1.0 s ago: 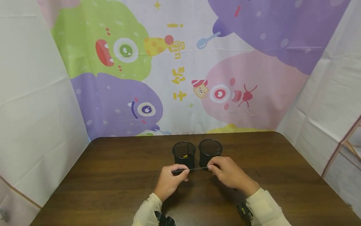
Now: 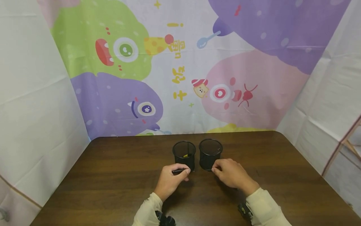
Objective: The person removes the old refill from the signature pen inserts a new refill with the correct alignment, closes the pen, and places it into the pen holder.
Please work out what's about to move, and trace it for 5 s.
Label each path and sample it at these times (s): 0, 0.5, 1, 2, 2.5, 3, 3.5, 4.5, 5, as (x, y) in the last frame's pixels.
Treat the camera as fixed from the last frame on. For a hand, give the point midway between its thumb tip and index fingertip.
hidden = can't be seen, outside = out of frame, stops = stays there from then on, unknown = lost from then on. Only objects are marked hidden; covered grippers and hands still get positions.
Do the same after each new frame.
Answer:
right hand: (209, 168) (208, 171) (209, 170) (214, 156) (214, 149) (208, 146) stops

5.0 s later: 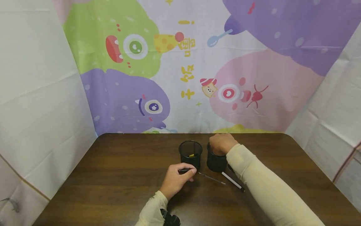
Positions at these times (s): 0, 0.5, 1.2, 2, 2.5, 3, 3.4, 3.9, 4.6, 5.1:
thin pen refill: hidden hidden hidden hidden hidden hidden (219, 144) (219, 147) (220, 151) (219, 157)
right hand: (213, 148) (214, 149) (215, 149) (219, 148) (219, 149) (224, 148) (224, 148) (221, 149) (222, 152) (221, 157)

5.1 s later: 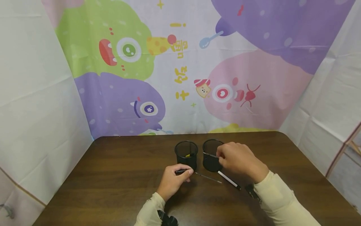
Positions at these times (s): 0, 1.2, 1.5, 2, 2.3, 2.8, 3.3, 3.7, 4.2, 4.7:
thin pen refill: (214, 156) (206, 171) (206, 171) (205, 172) (204, 172) (203, 173) (203, 174) (203, 174) stops
right hand: (216, 156) (210, 170) (209, 170) (208, 171) (207, 171) (206, 172) (206, 173) (205, 173) (205, 173) (202, 173)

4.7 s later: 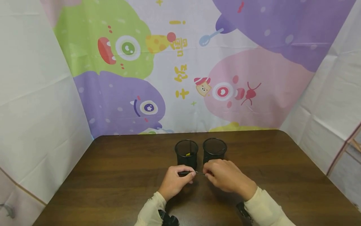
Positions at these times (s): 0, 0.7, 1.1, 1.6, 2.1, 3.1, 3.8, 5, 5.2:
right hand: (202, 172) (207, 170) (205, 170) (202, 170) (201, 171) (204, 172) (213, 172) (224, 176) (225, 176)

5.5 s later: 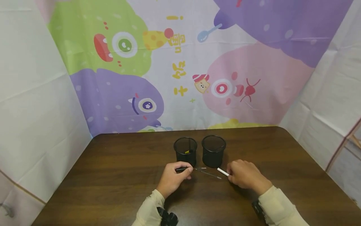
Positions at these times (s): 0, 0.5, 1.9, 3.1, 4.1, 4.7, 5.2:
white pen barrel with black end: (227, 174) (228, 174) (222, 170) (216, 170) (212, 171) (208, 171) (205, 170)
right hand: (225, 173) (227, 174) (221, 169) (216, 170) (211, 169) (208, 169) (204, 168)

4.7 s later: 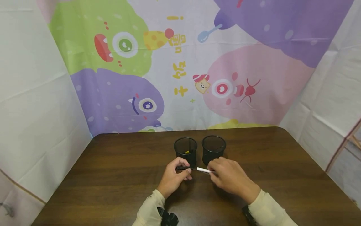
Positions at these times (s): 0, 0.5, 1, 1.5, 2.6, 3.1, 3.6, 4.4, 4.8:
black pen front section: (183, 168) (183, 167) (183, 167) (182, 167) (183, 167) (184, 167) (185, 167) (190, 164) (190, 164)
right hand: (208, 170) (204, 169) (205, 168) (204, 167) (199, 165) (200, 167) (200, 168) (202, 165) (202, 164)

